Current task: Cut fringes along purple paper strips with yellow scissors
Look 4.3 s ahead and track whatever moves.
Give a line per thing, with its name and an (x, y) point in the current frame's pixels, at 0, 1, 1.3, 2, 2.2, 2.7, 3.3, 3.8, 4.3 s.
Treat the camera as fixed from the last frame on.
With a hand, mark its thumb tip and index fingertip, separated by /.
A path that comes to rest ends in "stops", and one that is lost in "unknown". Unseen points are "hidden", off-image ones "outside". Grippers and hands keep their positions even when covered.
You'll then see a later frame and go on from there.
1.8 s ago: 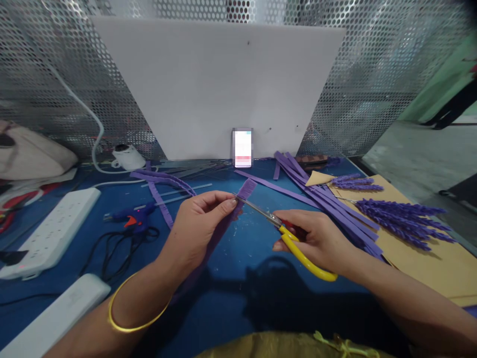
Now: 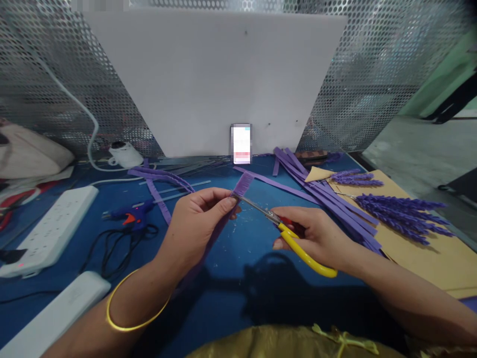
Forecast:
yellow-handled scissors: (285, 230) (284, 229) (281, 230) (286, 270) (286, 272) (287, 274) stops
purple paper strip: (220, 223) (220, 224) (220, 227) (233, 274) stops
left hand: (242, 198)/(241, 201) (244, 199)/(239, 202) (243, 202)/(239, 205) (249, 244)/(247, 247) (249, 246)/(247, 249) (248, 248)/(247, 250) (249, 248)/(247, 252) stops
right hand: (269, 244)/(271, 231) (269, 244)/(270, 232) (267, 244)/(275, 239) (274, 283)/(280, 276) (276, 287)/(276, 271) (276, 290)/(274, 266) (277, 289)/(275, 269) (278, 290)/(276, 272) (276, 294)/(279, 284)

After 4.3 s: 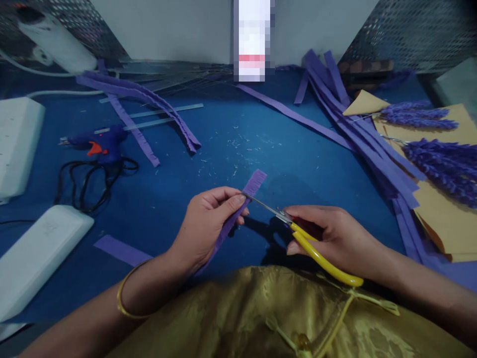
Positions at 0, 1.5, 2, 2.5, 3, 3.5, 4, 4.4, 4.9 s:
right hand: (279, 246)/(282, 232) (282, 245)/(280, 223) (283, 244)/(280, 220) (282, 244)/(279, 221) (282, 244)/(283, 232) (281, 246)/(280, 219) stops

